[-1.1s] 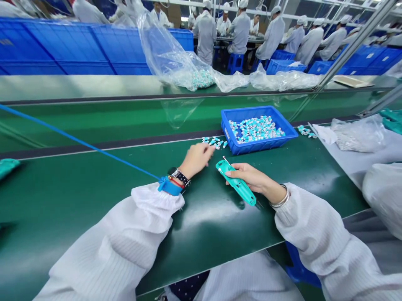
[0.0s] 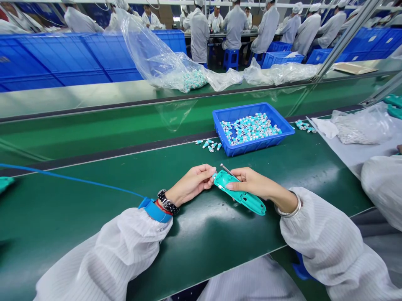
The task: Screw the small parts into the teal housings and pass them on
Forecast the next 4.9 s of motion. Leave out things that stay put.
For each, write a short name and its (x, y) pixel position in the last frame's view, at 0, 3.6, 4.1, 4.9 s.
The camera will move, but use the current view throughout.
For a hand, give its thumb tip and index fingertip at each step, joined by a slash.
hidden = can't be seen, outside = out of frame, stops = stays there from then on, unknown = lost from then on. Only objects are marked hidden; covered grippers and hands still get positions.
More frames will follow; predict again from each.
metal rod tool: (234, 176) (114, 169) (80, 182) (103, 164)
teal plastic housing: hidden hidden outside (103, 187)
left hand: (218, 170)/(212, 176) (180, 234)/(181, 234) (189, 233)/(191, 228) unknown
right hand: (224, 188)/(222, 185) (100, 189)/(125, 186) (54, 175)/(72, 186) (93, 173)/(101, 167)

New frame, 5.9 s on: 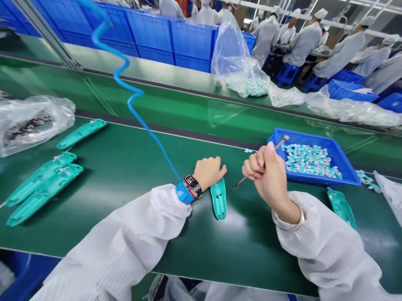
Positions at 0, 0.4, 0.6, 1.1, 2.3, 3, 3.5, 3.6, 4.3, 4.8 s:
metal rod tool: (261, 162) (250, 169) (250, 168) (256, 160) (246, 175) (254, 171) (255, 180) (254, 179) (253, 198) (254, 204)
teal plastic housing: (218, 194) (223, 192) (224, 193) (225, 192) (228, 197) (229, 195) (229, 195) (229, 195) (231, 193) (231, 192)
left hand: (225, 166)/(217, 166) (228, 164)/(221, 169) (229, 164)/(223, 169) (238, 165)/(223, 167) (233, 170)/(227, 175) (235, 166)/(228, 172) stops
right hand: (268, 141)/(261, 166) (261, 155)/(252, 178) (260, 152)/(252, 175) (262, 145)/(254, 165) (245, 172)/(238, 189) (266, 157)/(258, 178) (263, 173)/(256, 189) (267, 171)/(259, 188) (264, 189)/(258, 209) (260, 200)/(256, 216)

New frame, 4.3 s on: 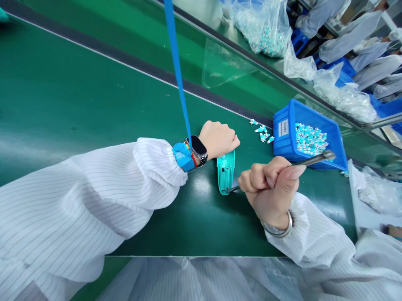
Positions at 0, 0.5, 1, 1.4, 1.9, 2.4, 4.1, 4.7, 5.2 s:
metal rod tool: (274, 174) (276, 182) (286, 175) (276, 177) (276, 184) (277, 177) (386, 274) (326, 213) (319, 216)
teal plastic housing: (225, 166) (226, 165) (225, 165) (225, 164) (226, 164) (227, 165) (229, 171) (234, 178) (235, 178)
left hand: (236, 136)/(223, 142) (235, 135)/(223, 140) (237, 139)/(224, 142) (237, 138)/(224, 141) (237, 139)/(226, 141) (236, 138)/(226, 141) (231, 146)/(219, 144) (253, 152)/(234, 152) (255, 152)/(237, 152)
right hand: (303, 165)/(274, 187) (297, 179)/(270, 195) (306, 167)/(277, 188) (300, 168)/(271, 187) (292, 186)/(268, 199) (295, 173)/(269, 191) (393, 266)/(373, 267) (384, 215)/(312, 224) (380, 226)/(308, 229)

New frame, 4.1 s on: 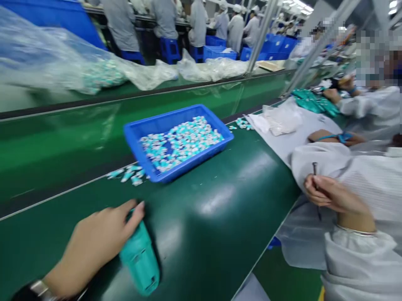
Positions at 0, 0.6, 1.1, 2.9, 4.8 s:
metal rod tool: (316, 189) outside outside (112, 195) hidden
teal plastic housing: (138, 253) (162, 239) (166, 234) (63, 299) (216, 238)
left hand: (138, 208)/(132, 211) (155, 201)/(149, 207) (155, 200)/(151, 205) (122, 252)/(124, 255) outside
right hand: (314, 180)/(309, 190) outside unknown

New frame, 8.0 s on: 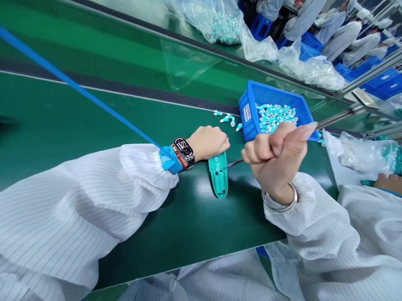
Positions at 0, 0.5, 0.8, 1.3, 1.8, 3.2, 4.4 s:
metal rod tool: (283, 140) (265, 145) (262, 154) (286, 168) (259, 181) (221, 111) (260, 130)
teal plastic housing: (218, 171) (218, 172) (219, 172) (219, 171) (221, 171) (195, 149) (212, 165)
left hand: (227, 141)/(217, 146) (229, 142)/(217, 147) (227, 141)/(219, 146) (226, 142)/(219, 145) (226, 141)/(220, 145) (213, 127)/(187, 130) (246, 185)/(222, 176)
right hand: (302, 125)/(272, 158) (284, 130)/(262, 158) (274, 147)/(258, 168) (289, 163)/(270, 187) (260, 179)/(253, 200) (224, 119)/(218, 115) (233, 158)/(243, 162)

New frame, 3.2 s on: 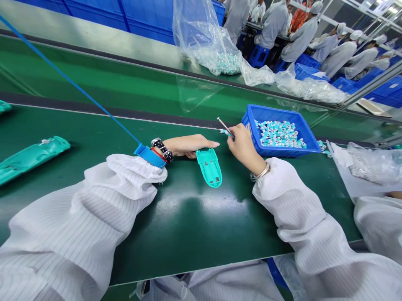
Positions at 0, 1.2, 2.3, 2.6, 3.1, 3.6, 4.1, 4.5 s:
metal rod tool: (229, 130) (263, 151) (343, 149) (234, 147) (219, 125) (281, 146) (270, 150) (269, 155)
teal plastic housing: (209, 165) (222, 179) (340, 197) stops
teal plastic housing: (31, 160) (31, 160) (3, 167) (119, 167) (222, 194) (237, 183) (235, 179) (235, 178)
left hand: (224, 146)/(202, 149) (255, 195)/(235, 188) (62, 156)/(52, 142) (147, 156)/(142, 146) (226, 175)/(215, 168) (236, 171)/(231, 169) (240, 166)/(235, 164) (240, 167)/(234, 166)
right hand: (232, 137)/(226, 134) (244, 174)/(252, 176) (332, 156)/(330, 166) (237, 151)/(234, 150) (223, 130)/(220, 131) (291, 122)/(276, 154) (281, 137)/(260, 162) (276, 144)/(261, 168)

